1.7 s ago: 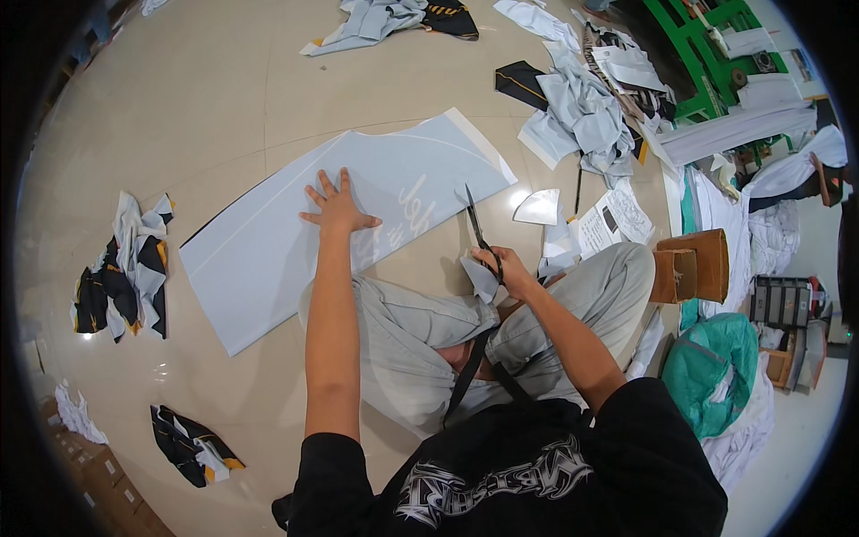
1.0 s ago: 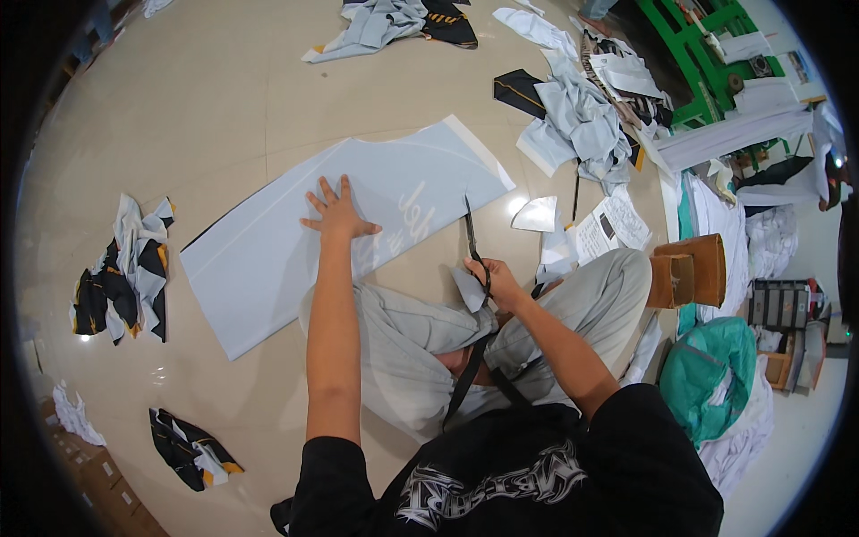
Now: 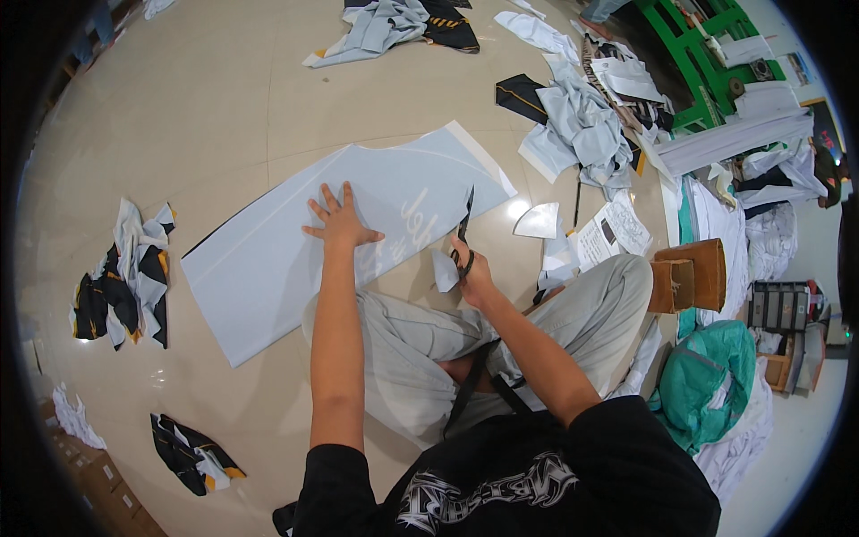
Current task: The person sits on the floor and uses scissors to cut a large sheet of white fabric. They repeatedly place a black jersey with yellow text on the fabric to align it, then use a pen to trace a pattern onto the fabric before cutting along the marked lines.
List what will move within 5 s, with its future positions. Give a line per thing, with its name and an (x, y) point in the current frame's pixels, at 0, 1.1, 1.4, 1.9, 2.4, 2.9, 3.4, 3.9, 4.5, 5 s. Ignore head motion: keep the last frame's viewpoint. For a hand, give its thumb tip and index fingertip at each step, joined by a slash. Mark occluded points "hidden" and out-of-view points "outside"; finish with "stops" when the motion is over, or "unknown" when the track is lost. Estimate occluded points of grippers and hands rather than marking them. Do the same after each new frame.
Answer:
black-handled scissors: (462, 234) (460, 207) (456, 207) (458, 201) (457, 195) (459, 186) (463, 183) (494, 241) (516, 240) (529, 258)
pale grey jersey panel: (349, 232) hidden hidden (349, 232) (349, 231) hidden hidden hidden (341, 218) (519, 173)
small grey and yellow fabric scrap: (444, 270) (432, 234) (429, 227) (428, 212) (429, 206) (430, 199) (432, 195) (460, 253) (493, 277) (493, 277)
right hand: (456, 236)/(455, 253) (451, 207)/(440, 219) (445, 204)/(436, 218) (448, 193)/(439, 200) (451, 185)/(443, 194) (457, 175)/(444, 184) (458, 171)/(448, 185) (486, 233)/(474, 241) (500, 274)/(525, 243) (577, 161)/(581, 134)

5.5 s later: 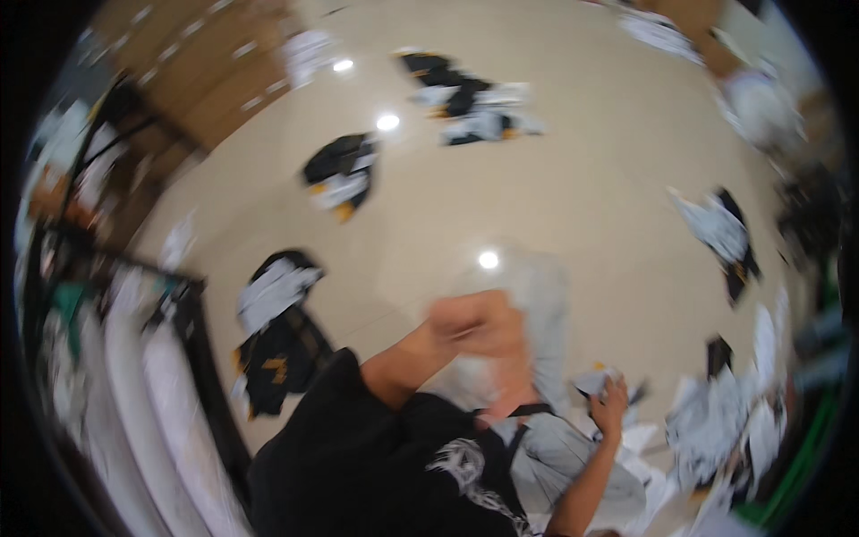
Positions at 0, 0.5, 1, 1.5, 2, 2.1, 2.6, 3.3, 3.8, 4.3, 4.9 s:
black 'Padel with Bestie' jersey panel with grey reverse: (279, 286) (274, 298) (354, 219) (570, 322) (623, 295) (621, 288) (729, 209) (625, 261) (602, 260) (618, 260) (631, 236)
left hand: (470, 325)/(560, 362) (298, 303)/(288, 301) (337, 161)/(344, 171) (569, 339)/(578, 260) (434, 228)/(462, 212) (491, 193)/(495, 188) (508, 48)/(516, 40) (469, 218)/(474, 212) (458, 218)/(460, 217) (453, 214)/(455, 214) (491, 160)/(494, 159)
right hand: (592, 400)/(609, 377) (618, 395)/(628, 390) (555, 293)/(566, 268) (666, 264)/(678, 230) (802, 198)/(797, 192) (792, 224)/(790, 221) (815, 329)/(821, 321) (647, 385)/(652, 381) (617, 423)/(622, 425) (622, 374)/(625, 371) (669, 345)/(668, 344)

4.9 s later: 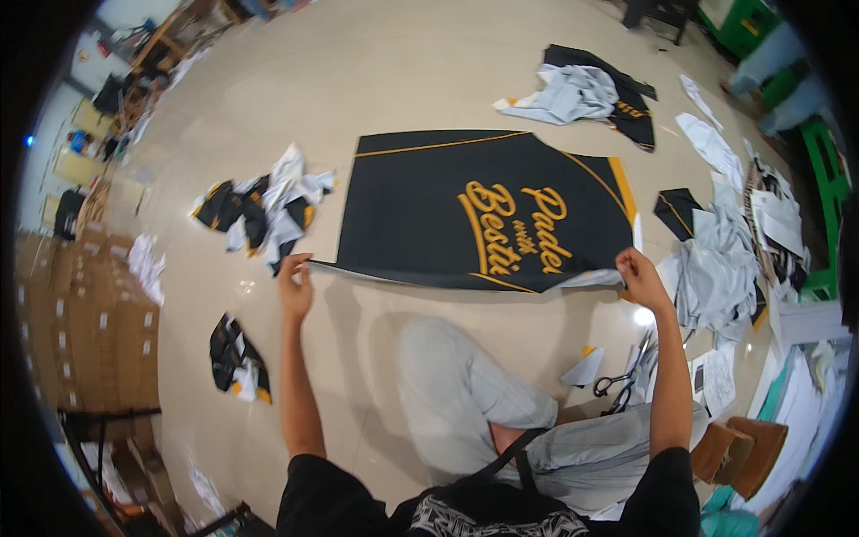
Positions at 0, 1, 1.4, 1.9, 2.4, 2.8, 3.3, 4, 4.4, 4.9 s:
black 'Padel with Bestie' jersey panel with grey reverse: (483, 215) (504, 190) (507, 189) (510, 187) (475, 205) (467, 157) (492, 244) (507, 270) stops
left hand: (304, 265)/(306, 261) (352, 146)/(350, 146) (354, 143)/(349, 141) (349, 220)/(337, 225) (319, 179)/(313, 184) (288, 169)/(282, 170) (354, 282)/(341, 282) (349, 306)/(334, 303) (351, 245)/(335, 246) (354, 228)/(340, 226)
right hand: (618, 264)/(617, 264) (621, 171)/(622, 173) (629, 159)/(631, 161) (639, 226)/(648, 230) (668, 182)/(670, 184) (700, 181)/(700, 181) (650, 269)/(657, 259) (652, 297)/(657, 285) (632, 237)/(640, 237) (636, 236)/(644, 235)

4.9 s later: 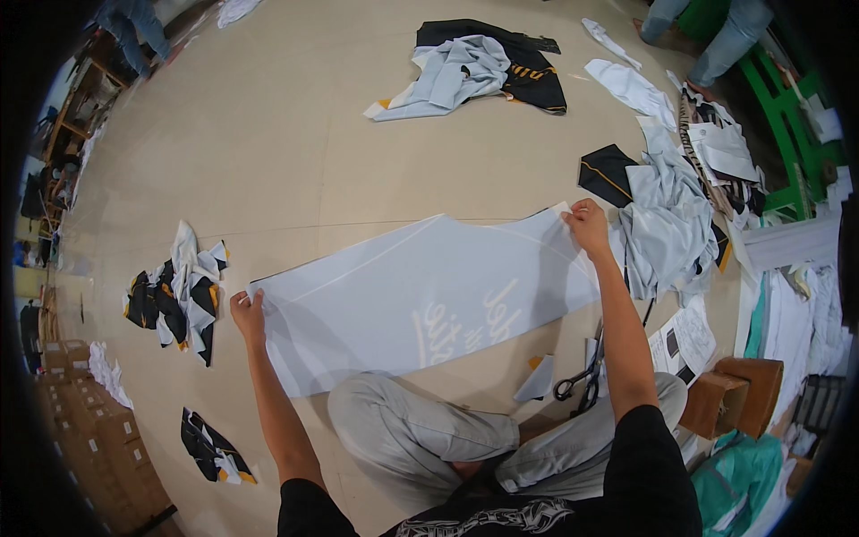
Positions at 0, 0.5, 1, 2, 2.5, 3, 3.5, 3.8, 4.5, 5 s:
black 'Padel with Bestie' jersey panel with grey reverse: (429, 295) (428, 295) (425, 293) (424, 292) (424, 291) (426, 291) (425, 290) (425, 289) (423, 287) (413, 282)
left hand: (260, 291)/(247, 293) (254, 291)/(239, 294) (255, 289)/(242, 292) (255, 289)/(242, 291) (249, 293)/(236, 295) (249, 292)/(237, 294) (249, 291)/(237, 293) (248, 291)/(237, 293) (247, 289)/(236, 292) (238, 285)/(227, 286)
right hand: (564, 215)/(572, 211) (560, 210)/(572, 203) (540, 260)/(543, 242) (535, 274)/(541, 263) (553, 203)/(562, 202) (555, 199)/(565, 198) (557, 198)/(564, 193) (553, 196)/(561, 192) (534, 215)/(535, 202) (505, 224)/(505, 203)

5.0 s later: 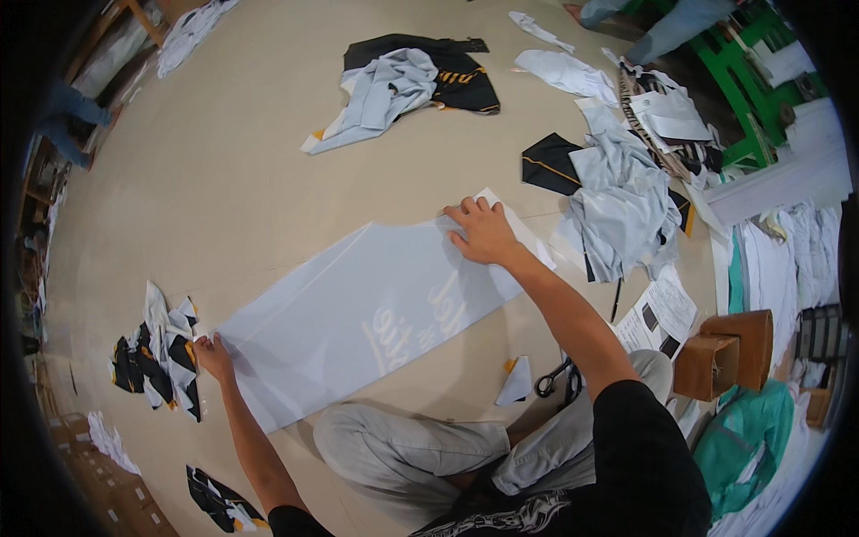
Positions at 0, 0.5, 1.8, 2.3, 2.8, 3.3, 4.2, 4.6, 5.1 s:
black pen: (616, 299) (616, 299) (616, 299) (612, 305) (669, 303) (682, 285) (666, 314) (690, 308) (696, 293)
white wedge-shaped paper template: hidden hidden hidden (574, 321) (575, 317) (567, 320) (430, 386) (435, 400) (458, 309)
handwritten paper sheet: (672, 305) (672, 305) (672, 305) (672, 305) (672, 305) (672, 305) (667, 295) (671, 286) (667, 295)
left hand: (213, 334)/(203, 337) (292, 363)/(258, 351) (508, 347)/(490, 318) (543, 380)/(529, 366) (592, 334)/(585, 308) (586, 329)/(582, 312) (439, 383)/(421, 358) (455, 378)/(449, 365) (504, 334)/(459, 288)
right hand: (455, 234)/(453, 214) (508, 278)/(508, 255) (566, 262)/(564, 254) (601, 290)/(601, 286) (641, 295)/(637, 300) (659, 272)/(651, 277) (656, 326)/(659, 308) (680, 314)/(681, 301) (673, 277)/(685, 268)

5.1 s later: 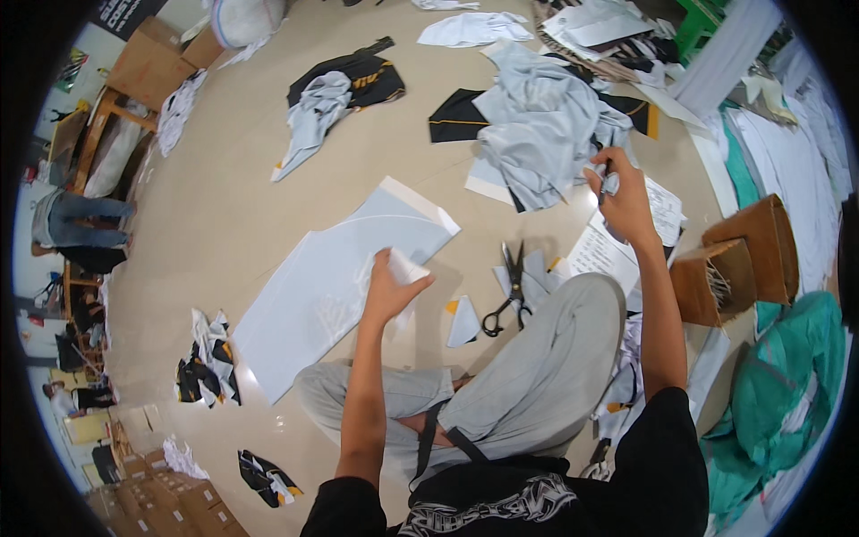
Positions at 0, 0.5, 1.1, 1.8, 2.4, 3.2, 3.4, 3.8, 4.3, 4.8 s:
black pen: (604, 183) (464, 186) (458, 203) stops
white wedge-shaped paper template: (405, 268) (440, 232) (437, 231) (438, 230) (436, 230) (436, 229) (436, 229) (436, 229) (436, 230) (433, 237)
left hand: (429, 279)/(388, 249) (451, 254)/(428, 207) (447, 250)/(422, 211) (449, 251)/(424, 213) (449, 252)/(424, 213) (449, 252)/(424, 213) (449, 252)/(424, 213) (449, 252)/(423, 213) (449, 252)/(423, 212) (421, 255)/(405, 243)
right hand: (589, 177)/(601, 162) (455, 201)/(462, 185) (456, 232)/(453, 206) (456, 233)/(452, 205) (456, 233)/(451, 205) stops

